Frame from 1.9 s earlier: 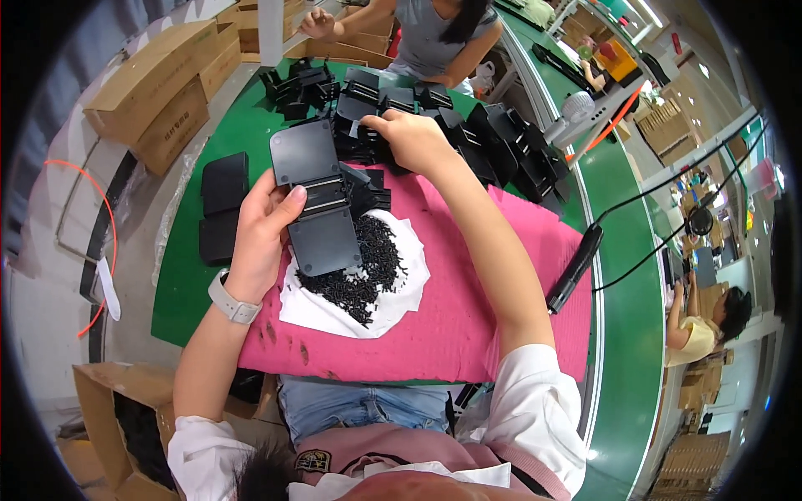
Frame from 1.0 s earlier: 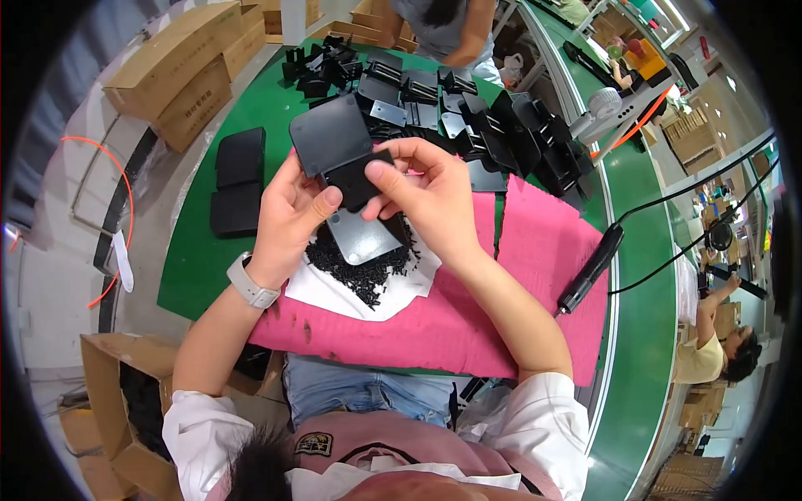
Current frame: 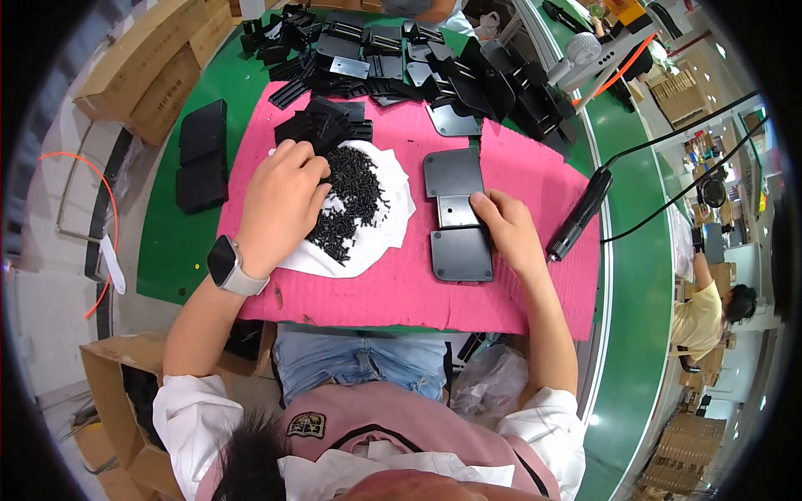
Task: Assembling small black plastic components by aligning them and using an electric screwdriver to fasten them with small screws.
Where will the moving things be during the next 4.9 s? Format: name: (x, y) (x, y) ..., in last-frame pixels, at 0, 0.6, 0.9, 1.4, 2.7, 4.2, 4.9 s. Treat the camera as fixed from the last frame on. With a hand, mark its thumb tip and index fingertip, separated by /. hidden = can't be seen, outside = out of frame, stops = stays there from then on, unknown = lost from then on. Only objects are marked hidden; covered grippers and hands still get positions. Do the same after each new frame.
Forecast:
black hinged plastic stand: (457, 213) (469, 222) (469, 222) (469, 222) (469, 222) (462, 223) (473, 224)
small black cover plate: (457, 210) (472, 216) (472, 216) (472, 216) (472, 216) (465, 216) (477, 219)
black electric screwdriver: (580, 214) (581, 214) (572, 204) (629, 145) (616, 161) (635, 177) (609, 171)
left hand: (323, 185)/(321, 172) (311, 159)/(303, 160) (314, 160)/(305, 158) (435, 187)/(447, 177) (418, 184)/(416, 169) (434, 210)/(426, 200) (433, 193)/(434, 186)
right hand: (475, 193)/(476, 212) (576, 198)/(592, 206) (560, 194)/(589, 195) (643, 110)/(608, 70) (614, 124)/(567, 97) (560, 152)/(543, 119) (653, 139)/(601, 100)

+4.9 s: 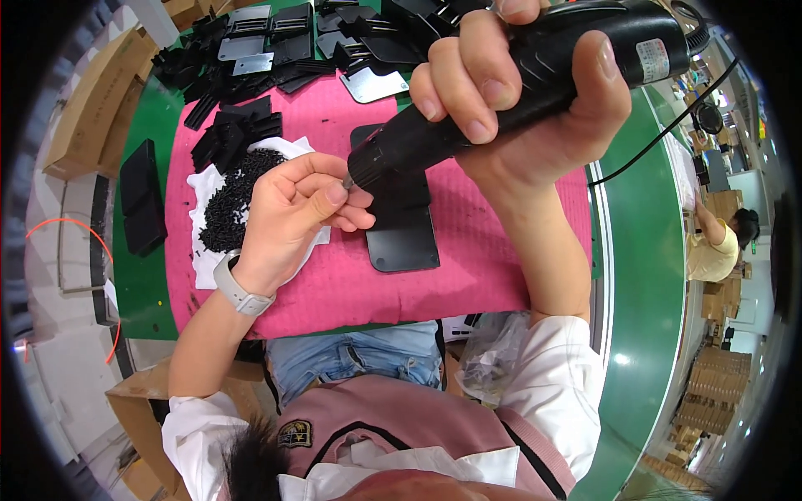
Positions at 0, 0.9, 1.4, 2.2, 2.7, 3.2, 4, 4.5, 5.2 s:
black hinged plastic stand: (400, 203) (399, 194) (397, 195) (409, 196) (396, 172) (350, 129) (95, 384) hidden hidden
black electric screwdriver: (520, 90) (566, 106) (541, 91) (551, 150) stops
black hinged plastic stand: hidden hidden hidden hidden hidden hidden hidden (486, 29) (223, 151)
left hand: (336, 181)/(347, 168) (384, 219)/(372, 168) (376, 215)/(370, 172) (399, 243)/(379, 172) (345, 170)/(345, 134) (360, 211)/(331, 134) (95, 402)/(83, 398) (102, 400)/(100, 389) (195, 136)/(209, 117)
right hand: (607, 26)/outside (522, 91)/(485, 65) (473, 92)/(451, 77) (540, 147)/(565, 123) (443, 177)/(406, 131) (330, 205)/(365, 99) (405, 84)/(403, 60) (511, 34)/(511, 6) (285, 123)/(277, 86)

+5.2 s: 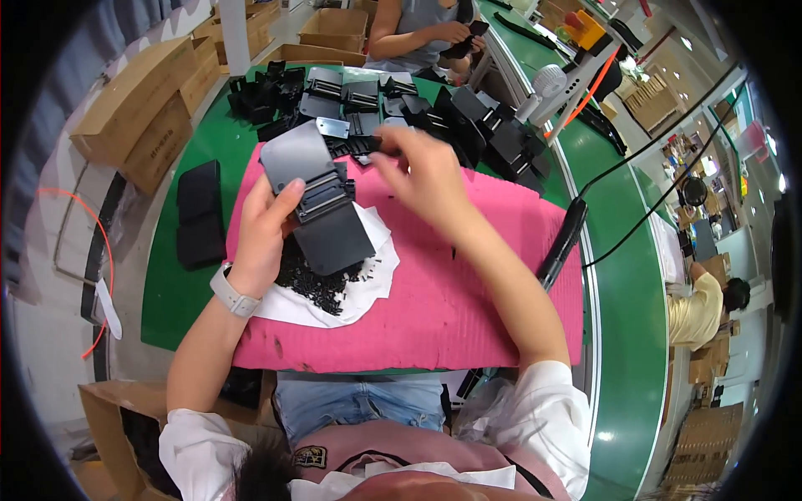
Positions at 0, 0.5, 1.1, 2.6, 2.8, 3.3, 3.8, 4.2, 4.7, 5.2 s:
black electric screwdriver: (563, 243) (563, 243) (563, 243) (563, 243) (563, 243) (563, 243) (563, 243) (552, 239) (581, 226) (556, 254)
black hinged plastic stand: (317, 198) (321, 210) (335, 220) (339, 235) (336, 233) (447, 254) (432, 278) stops
small black cover plate: (365, 145) (386, 162) (379, 188) (340, 226) (337, 226) (448, 245) (435, 273) stops
left hand: (299, 176)/(306, 163) (305, 186)/(318, 176) (315, 195)/(329, 181) (314, 197)/(337, 192) (320, 202)/(333, 191) (333, 247)/(330, 223) (323, 225)/(313, 221) (329, 215)/(328, 215) (403, 246)/(414, 241) (406, 261)/(416, 257)
right hand: (371, 190)/(372, 158) (390, 185)/(385, 142) (371, 209)/(390, 186) (356, 248)/(359, 223) (355, 249)/(355, 223) (454, 263)/(459, 243) (530, 234)/(538, 218) (548, 218)/(560, 222) (647, 224)/(599, 138) (624, 270)/(584, 200)

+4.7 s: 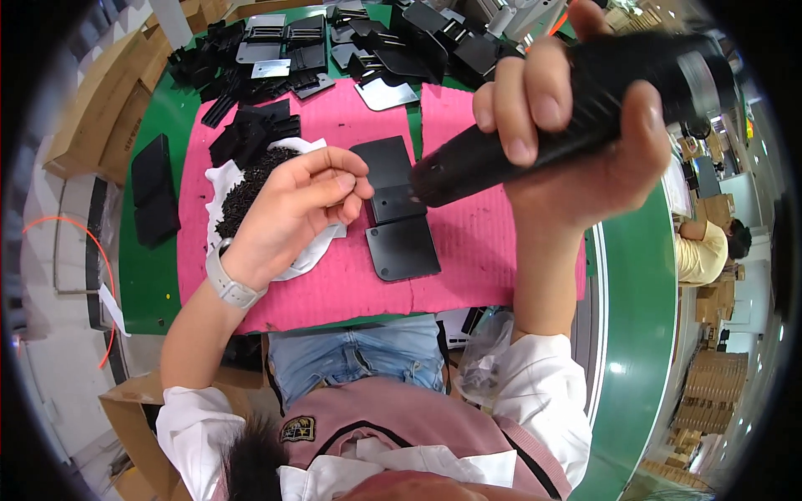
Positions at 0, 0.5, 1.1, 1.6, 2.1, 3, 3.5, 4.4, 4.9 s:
black electric screwdriver: (564, 119) (510, 153) (514, 137) (466, 119) (444, 115) (517, 179) (522, 172) (545, 163) (531, 130)
black hinged plastic stand: (396, 208) (396, 208) (396, 208) (396, 225) (398, 223) (396, 222) (396, 222) (396, 222) (397, 209)
left hand: (346, 177)/(362, 169) (353, 194)/(367, 187) (359, 212)/(345, 181) (370, 201)/(360, 192) (371, 203)/(360, 192) (349, 184)/(360, 188) (354, 187)/(366, 197) (353, 179)/(370, 194) (381, 230)/(372, 193)
right hand: (663, 120)/outside (635, 186)/(560, 77) (553, 139)/(492, 64) (365, 176)/(375, 113) (349, 177)/(358, 129) (621, 180)/(571, 97) (621, 163)/(568, 90) (609, 144)/(541, 74) (477, 99)/(478, 85)

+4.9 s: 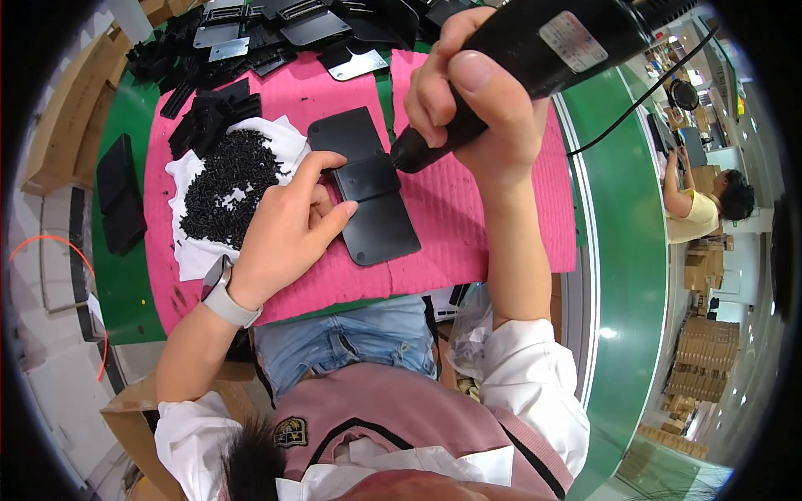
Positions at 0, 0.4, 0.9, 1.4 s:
black electric screwdriver: (514, 69) (493, 68) (490, 65) (501, 116)
black hinged plastic stand: (366, 185) (366, 191) (363, 188) (365, 202)
left hand: (351, 209)/(340, 170) (350, 212)/(339, 174) (343, 207)/(334, 172) (328, 215)/(377, 179)
right hand: (445, 52)/(446, 40) (415, 69)/(423, 49) (384, 108)/(384, 69) (491, 120)/(512, 88)

